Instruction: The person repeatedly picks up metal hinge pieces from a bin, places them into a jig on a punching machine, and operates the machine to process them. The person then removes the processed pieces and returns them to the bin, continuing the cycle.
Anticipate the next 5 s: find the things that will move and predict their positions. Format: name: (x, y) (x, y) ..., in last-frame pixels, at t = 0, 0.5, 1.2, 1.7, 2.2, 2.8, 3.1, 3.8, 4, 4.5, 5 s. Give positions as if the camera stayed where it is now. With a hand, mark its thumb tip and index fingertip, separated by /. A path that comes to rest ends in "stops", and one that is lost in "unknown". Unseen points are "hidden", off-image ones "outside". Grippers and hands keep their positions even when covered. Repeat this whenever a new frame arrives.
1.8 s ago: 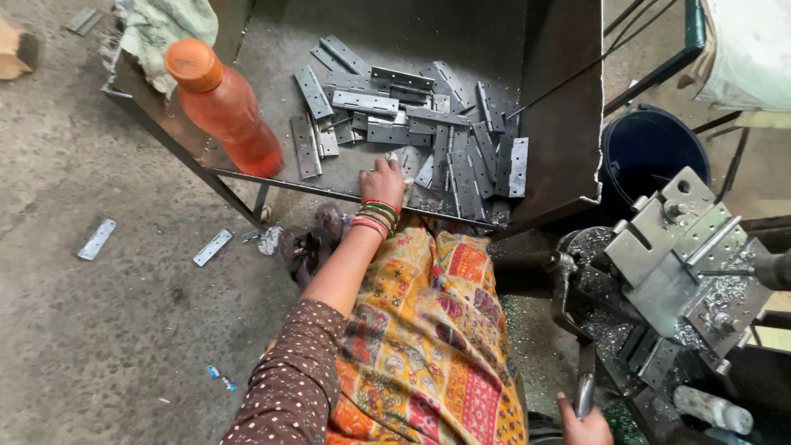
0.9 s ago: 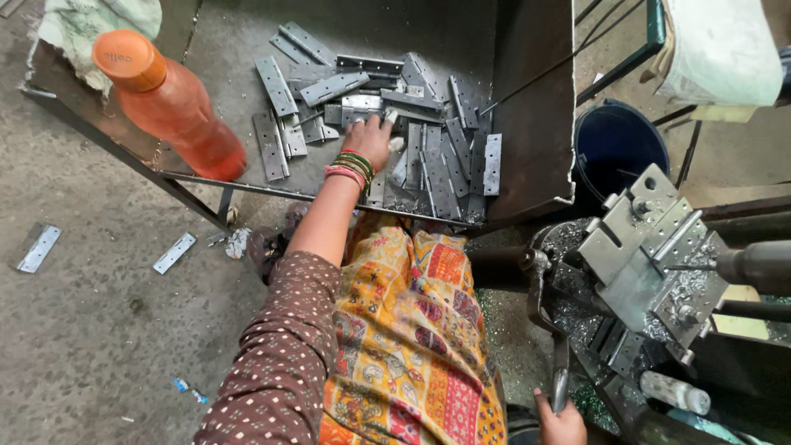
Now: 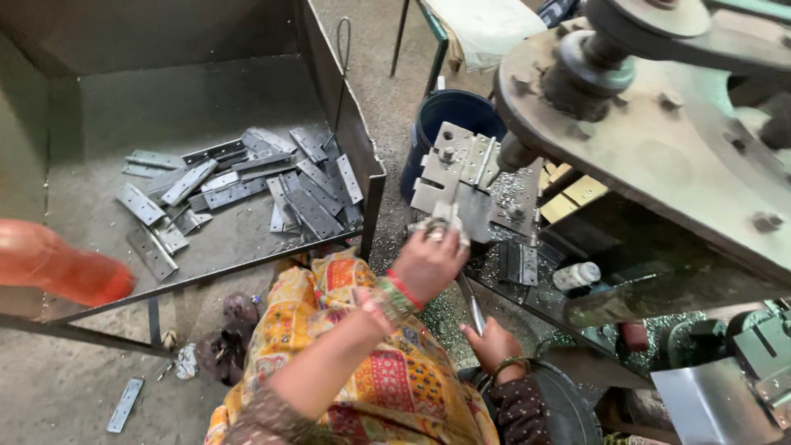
steel machine lever handle: (472, 304) (448, 316) (436, 317) (445, 315) (444, 312) (444, 313) (430, 320) (441, 314) (440, 314) (440, 311) (432, 322)
steel butt hinge: (447, 213) (452, 212) (450, 206) (450, 198) (451, 186) (454, 173) (459, 168) (446, 252) (449, 223) (438, 216) (447, 210)
left hand: (452, 253)/(455, 240) (441, 244)/(439, 237) (438, 238)/(436, 230) (442, 223)/(439, 221) (440, 222)/(440, 218) (439, 210)/(441, 208) (444, 198)/(446, 192) (433, 271)/(435, 261) (461, 245)/(450, 243) (431, 230)/(413, 207) (437, 236)/(435, 224)
right hand: (457, 327)/(478, 333) (440, 341)/(454, 348) (428, 336)/(442, 330) (437, 337)/(452, 343) (435, 339)/(451, 345) (433, 339)/(450, 346) (423, 340)/(437, 334) (430, 337)/(449, 345) (431, 335)/(448, 342) (429, 335)/(446, 345) (425, 338)/(438, 335)

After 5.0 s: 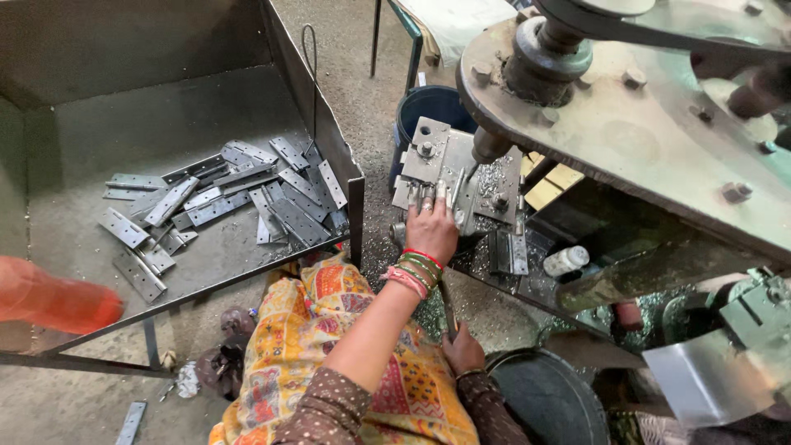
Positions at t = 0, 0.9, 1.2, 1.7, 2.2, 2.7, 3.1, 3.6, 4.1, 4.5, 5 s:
steel machine lever handle: (449, 311) (454, 309) (448, 311) (456, 309) (469, 304) (500, 299) (504, 308) (482, 307) (459, 305) (455, 298) (446, 310)
steel butt hinge: (456, 194) (456, 179) (459, 161) (461, 154) stops
steel butt hinge: (194, 169) (194, 169) (194, 169) (194, 169) (194, 169) (194, 169) (205, 176) (215, 187) (432, 195) (451, 197) (452, 195)
left hand: (449, 221)/(445, 210) (447, 214)/(444, 208) (453, 201)/(450, 193) (450, 192)/(447, 185) (408, 233)/(410, 227) (193, 157)/(183, 135) (192, 177)/(198, 180) (211, 210)/(196, 192) (446, 220)/(424, 198) (443, 222)/(439, 208) (439, 228)/(435, 219)
right hand: (444, 329)/(456, 325) (451, 331)/(466, 327) (443, 330)/(457, 324) (450, 332)/(461, 336) (458, 332)/(468, 329) (480, 319)/(497, 328) (487, 332)/(503, 340) (473, 329)/(496, 341) (450, 326)/(471, 333) (449, 325)/(469, 332) (443, 331)/(454, 328)

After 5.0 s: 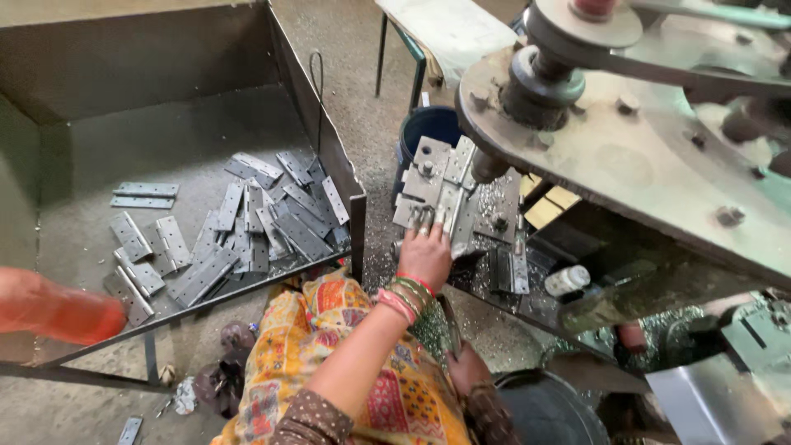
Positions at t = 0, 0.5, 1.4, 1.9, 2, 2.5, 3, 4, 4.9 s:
steel butt hinge: (457, 213) (456, 198) (461, 173) (458, 192) (455, 220) (467, 220) (458, 223) (458, 208) (457, 197)
left hand: (445, 245)/(440, 236) (444, 232)/(441, 225) (449, 204)/(448, 199) (448, 232)/(442, 231) (446, 263)/(441, 246) (476, 237)/(473, 229) (447, 253)/(442, 224) (450, 234)/(445, 223) (445, 233)/(442, 225)

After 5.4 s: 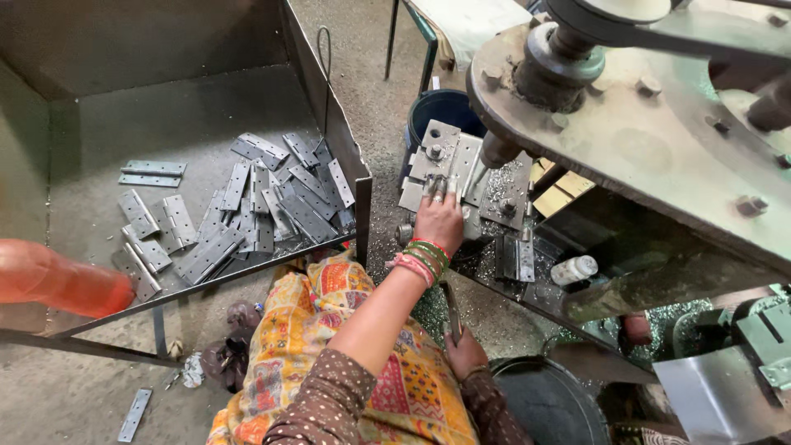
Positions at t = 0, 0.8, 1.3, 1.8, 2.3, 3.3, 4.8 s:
steel machine lever handle: (452, 314) (476, 303) (490, 301) (481, 308) (461, 304) stops
steel butt hinge: (208, 257) (208, 257) (227, 242) (260, 222) (460, 206) (460, 200) (466, 164)
left hand: (454, 214)/(453, 209) (379, 232)/(377, 214) (235, 264)/(219, 242) (264, 239)/(263, 225) (458, 233)/(450, 213) (454, 222)/(450, 209) (459, 202)/(458, 196)
right hand: (447, 333)/(456, 331) (470, 331)/(481, 332) (484, 332)/(495, 343) (473, 333)/(490, 348) (454, 329)/(468, 339) (455, 330)/(472, 335) (453, 330)/(463, 334)

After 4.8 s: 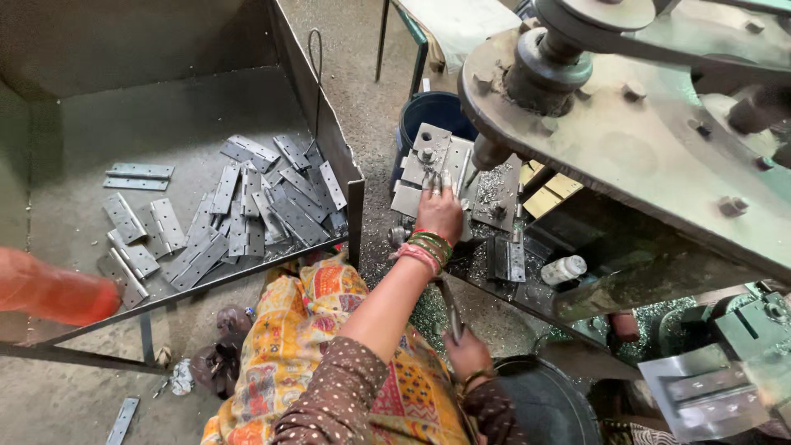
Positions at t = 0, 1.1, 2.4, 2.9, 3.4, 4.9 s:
steel machine lever handle: (451, 310) (453, 306) (454, 305) (449, 313) (443, 316) (471, 298)
steel butt hinge: (457, 167) (456, 180) (455, 200) (452, 199) (455, 184) (460, 152)
left hand: (451, 204)/(449, 198) (446, 224)/(437, 223) (453, 226)/(446, 214) (444, 229)/(441, 213) (444, 219)/(440, 208) (356, 232)/(354, 211)
right hand: (446, 332)/(456, 336) (446, 332)/(461, 341) (445, 330)/(464, 342) (441, 335)/(447, 336) (436, 332)/(448, 325) (465, 326)/(480, 332)

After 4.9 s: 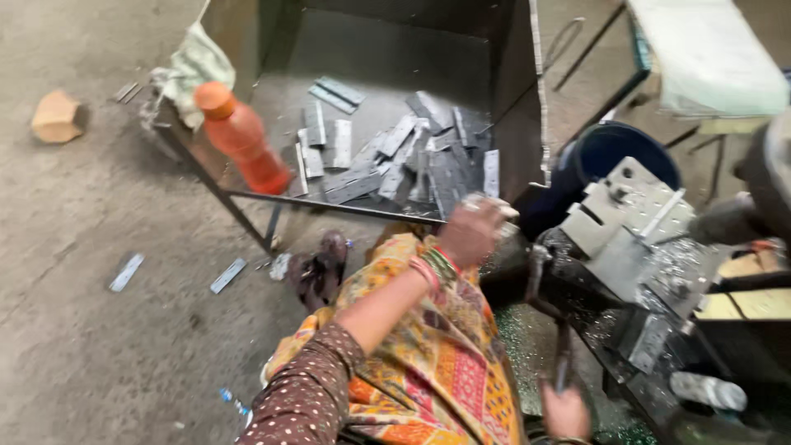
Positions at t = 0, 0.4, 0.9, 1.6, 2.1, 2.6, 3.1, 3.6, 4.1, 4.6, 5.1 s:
steel machine lever handle: (562, 354) (584, 361) (576, 362) (549, 354) (522, 349) (523, 353) (533, 355) (539, 356) (537, 354) (547, 350) (544, 347)
steel butt hinge: (355, 187) (365, 183) (372, 165) (628, 269) (636, 254) (643, 237) (655, 223) (661, 219) (660, 223) (648, 316) (627, 255)
left hand: (495, 234)/(504, 213) (361, 196)/(359, 173) (362, 175)/(368, 157) (591, 291)/(588, 273) (594, 275)/(593, 259) (601, 261)/(598, 251) (609, 255)/(607, 250) (606, 245)/(603, 244) (605, 252)/(597, 251) (602, 302)/(606, 295) (591, 261)/(570, 231)
right hand: (542, 377)/(552, 391) (559, 383)/(573, 406) (552, 381)/(567, 405) (528, 369)/(542, 388) (507, 362)/(523, 364) (510, 366)/(525, 370) (517, 371)/(529, 381) (521, 375)/(530, 390) (520, 373)/(527, 389) (528, 368)/(538, 384) (527, 365)/(537, 381)

